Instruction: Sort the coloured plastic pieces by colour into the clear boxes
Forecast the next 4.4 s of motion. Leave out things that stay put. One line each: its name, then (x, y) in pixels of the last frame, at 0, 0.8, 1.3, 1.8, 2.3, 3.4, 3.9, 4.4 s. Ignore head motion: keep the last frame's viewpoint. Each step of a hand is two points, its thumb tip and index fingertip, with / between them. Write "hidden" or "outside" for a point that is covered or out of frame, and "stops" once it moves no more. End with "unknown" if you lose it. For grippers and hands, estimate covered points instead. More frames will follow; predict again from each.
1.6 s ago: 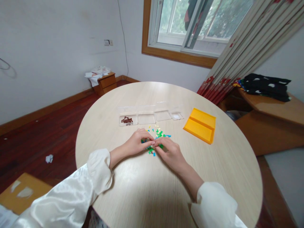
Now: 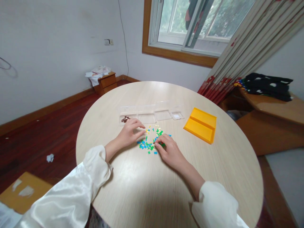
clear plastic box: (162, 113) (162, 113) (162, 113) (163, 114) (165, 115) (168, 118) stops
small brown plastic piece: (144, 130) (132, 121) (132, 120) hidden hidden hidden hidden hidden
small blue plastic piece: hidden hidden hidden hidden hidden (168, 135) (161, 135) (146, 119)
left hand: (145, 131)/(144, 130) (133, 121)/(133, 123) (131, 120)/(132, 121) (139, 123)/(141, 121) (140, 121)/(142, 122) (143, 122)/(145, 122) (158, 137)/(161, 135) (146, 120)/(146, 120)
right hand: (156, 143)/(155, 147) (158, 140)/(155, 141) (167, 131)/(162, 130) (168, 123)/(165, 117) (170, 124)/(165, 120) (172, 135)/(170, 137) (163, 135)/(162, 140) (171, 134)/(168, 133)

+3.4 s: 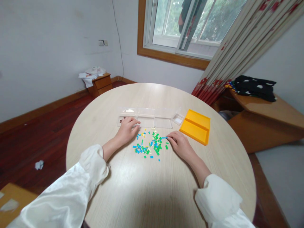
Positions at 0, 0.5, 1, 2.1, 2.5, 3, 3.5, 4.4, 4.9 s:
small blue plastic piece: (164, 138) (156, 139) (142, 122) (138, 126) hidden hidden hidden hidden hidden
small blue plastic piece: hidden hidden (164, 138) (157, 139) (150, 130) (140, 121) hidden hidden hidden
left hand: (138, 126)/(140, 125) (154, 141)/(157, 138) (141, 123)/(142, 124) (156, 140)/(157, 138) (148, 130)/(149, 131) (137, 123)/(140, 122) (144, 128)/(146, 127) (142, 123)/(142, 124) (141, 124)/(143, 123)
right hand: (168, 138)/(166, 140) (158, 138)/(158, 143) (167, 137)/(164, 135) (158, 140)/(159, 140) (163, 138)/(160, 138) (164, 142)/(160, 142) (163, 137)/(160, 138) (153, 144)/(151, 142) (154, 143)/(153, 144)

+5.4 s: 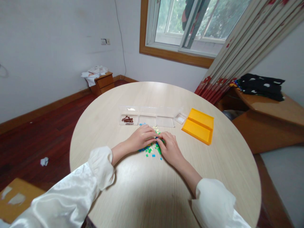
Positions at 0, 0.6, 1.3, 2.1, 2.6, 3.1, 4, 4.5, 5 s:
small blue plastic piece: (157, 138) (152, 131) (142, 121) (143, 123) hidden hidden hidden hidden hidden
small blue plastic piece: hidden hidden (157, 143) (157, 140) (146, 122) (145, 120) hidden hidden hidden
small blue plastic piece: hidden hidden hidden hidden hidden hidden (157, 141) (158, 136) (146, 122)
left hand: (157, 140)/(158, 138) (151, 132)/(154, 130) (141, 122)/(143, 119) (157, 141)/(157, 141) (144, 123)/(146, 122) (144, 122)/(146, 120) (151, 129)/(152, 129) (158, 137)/(157, 137) (146, 123)/(146, 123)
right hand: (157, 139)/(156, 140) (161, 142)/(158, 143) (159, 143)/(158, 145) (159, 139)/(157, 142) (159, 145)/(157, 147) (158, 147)/(156, 149) (159, 142)/(157, 143) (158, 136)/(157, 137) (158, 140)/(157, 141)

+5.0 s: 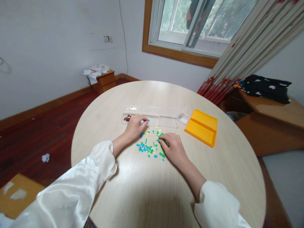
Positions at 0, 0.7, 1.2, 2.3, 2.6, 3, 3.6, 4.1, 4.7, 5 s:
small blue plastic piece: hidden hidden (159, 141) (159, 140) (159, 138) (156, 132) (146, 121) hidden hidden hidden
left hand: (148, 122)/(148, 123) (147, 122)/(148, 121) (151, 125)/(151, 125) (157, 137)/(156, 137) (158, 140)/(157, 139) (156, 133)/(155, 134) (145, 122)/(145, 122) (146, 122)/(146, 122) (148, 124)/(148, 125) (149, 124)/(149, 126)
right hand: (160, 140)/(159, 141) (161, 142)/(157, 142) (161, 141)/(159, 143) (161, 140)/(159, 142) (162, 138)/(159, 139) (167, 137)/(162, 136) (170, 140)/(165, 142) (169, 140)/(166, 140) (169, 139)/(168, 141) (170, 138)/(169, 140)

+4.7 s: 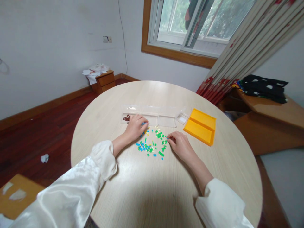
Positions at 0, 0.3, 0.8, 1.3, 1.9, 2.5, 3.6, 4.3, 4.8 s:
small blue plastic piece: (166, 137) (167, 138) (159, 134) (158, 132) (146, 120) hidden hidden hidden hidden
small blue plastic piece: (152, 131) (152, 131) (152, 131) (152, 131) (152, 131) (152, 131) (154, 130) (146, 120) hidden
left hand: (148, 123)/(147, 125) (148, 124)/(148, 125) (159, 135)/(158, 134) (158, 134)/(157, 134) (145, 119)/(145, 120) (146, 121)/(146, 121) (154, 131)/(152, 131) (144, 122)/(146, 122) (152, 131)/(152, 131)
right hand: (168, 139)/(167, 140) (169, 137)/(168, 140) (159, 134)/(159, 135) (158, 132)/(156, 134) (154, 135)/(152, 134) (154, 134)/(152, 133) (155, 129)/(152, 132) (151, 134)/(148, 134) (154, 130)/(153, 132)

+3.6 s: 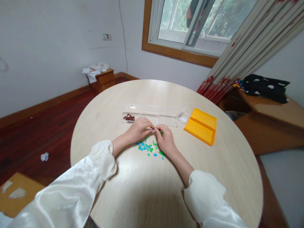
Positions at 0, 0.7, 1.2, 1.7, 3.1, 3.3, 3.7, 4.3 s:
small blue plastic piece: (154, 129) (147, 120) hidden hidden hidden hidden hidden hidden
small blue plastic piece: hidden hidden hidden hidden (146, 132) (146, 133) (151, 128) (158, 122)
left hand: (154, 130)/(153, 130) (145, 122)/(146, 121) (153, 131)/(153, 130) (150, 126)/(150, 126) (142, 131)/(145, 135) stops
right hand: (155, 129)/(153, 131) (152, 133)/(149, 134) (155, 129)/(153, 132) (154, 130)/(151, 131) (148, 134)/(145, 134) (147, 134)/(146, 135) (152, 129)/(151, 129) (158, 122)/(157, 122)

